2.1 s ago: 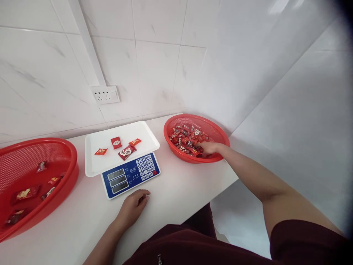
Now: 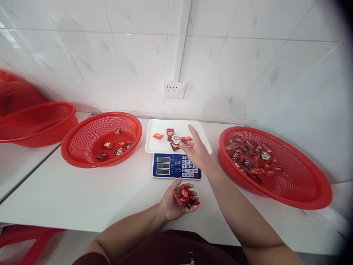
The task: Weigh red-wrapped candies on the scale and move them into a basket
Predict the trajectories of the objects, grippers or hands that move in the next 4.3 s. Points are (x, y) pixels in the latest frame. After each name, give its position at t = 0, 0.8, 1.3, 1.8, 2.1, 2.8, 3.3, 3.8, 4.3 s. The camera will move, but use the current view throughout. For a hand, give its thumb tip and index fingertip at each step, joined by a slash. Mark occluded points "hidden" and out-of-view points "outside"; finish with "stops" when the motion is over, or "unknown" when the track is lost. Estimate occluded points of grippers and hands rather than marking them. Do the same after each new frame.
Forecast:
dark red candy with white label: (176, 140) (170, 145) stops
red candy with dark square label: hidden (186, 197) (191, 170) (195, 148) stops
bright red candy with gold characters: (185, 194) (186, 194) (186, 195) (189, 205) (190, 204) (204, 178) (205, 191) (204, 195) (197, 198)
small bunch of dark red candies: (191, 200) (186, 205) (192, 202) (194, 211) (194, 212) (195, 199) (173, 143) (179, 141) (179, 141)
left hand: (181, 177)/(192, 186) (186, 182)/(195, 193) (187, 182)/(192, 186) (195, 190)/(197, 189) (196, 191)/(199, 190) (198, 197)/(197, 186) (180, 149)/(175, 142) (175, 147)/(174, 141) (199, 207)/(200, 191)
right hand: (182, 145)/(188, 127) (188, 201)/(177, 194) (196, 152)/(198, 139) (192, 208)/(181, 187) (193, 199)/(189, 205) (205, 177)/(205, 183) (207, 189)/(204, 194) (206, 196)/(203, 198) (199, 200)/(197, 203)

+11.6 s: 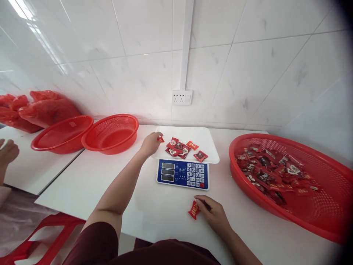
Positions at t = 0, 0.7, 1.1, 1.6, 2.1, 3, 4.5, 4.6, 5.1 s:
red candy with round label: (173, 142) (173, 142) (173, 142) (180, 143) (151, 134) (133, 149) stops
long dark red candy with white label: (185, 151) (185, 151) (185, 151) (185, 151) (185, 151) (185, 151) (149, 134) (148, 135) (142, 141)
red candy with dark square label: (201, 156) (201, 156) (201, 156) (201, 156) (201, 156) (201, 156) (201, 156) (201, 156) (196, 149)
left hand: (158, 140)/(162, 135) (138, 147)/(136, 155) (163, 150)/(163, 149) (183, 148)/(183, 143) (153, 132)/(154, 131) (164, 143)/(164, 140) (153, 136)/(154, 130) (155, 136)/(155, 131) (190, 149)/(194, 151)

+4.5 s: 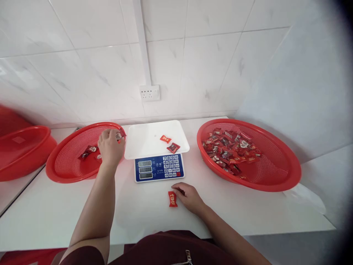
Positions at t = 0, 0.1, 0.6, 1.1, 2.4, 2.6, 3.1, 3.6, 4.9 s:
long dark red candy with white label: (120, 136) (119, 138) (114, 145) stops
orange-red candy with yellow print: (165, 139) (165, 139) (165, 139) (165, 139) (144, 132) (114, 138) (95, 165) stops
red candy with dark square label: (173, 148) (173, 148) (166, 144) (96, 167) stops
bright red candy with gold characters: (173, 199) (173, 199) (173, 199) (173, 199) (173, 199) (173, 199) (175, 195) (226, 153) hidden
left hand: (123, 138)/(122, 132) (124, 138)/(124, 133) (161, 145)/(166, 146) (135, 141)/(136, 138) (143, 134)/(148, 132) (119, 137)/(119, 132) (176, 199)/(177, 186) (176, 198)/(178, 194) (176, 198)/(178, 196)
right hand: (175, 190)/(170, 189) (174, 190)/(170, 189) (176, 190)/(171, 189) (174, 190)/(170, 189) (175, 190)/(171, 190) (174, 191)/(170, 190) (173, 198)/(172, 197) (228, 150)/(226, 147) (211, 159)/(212, 140)

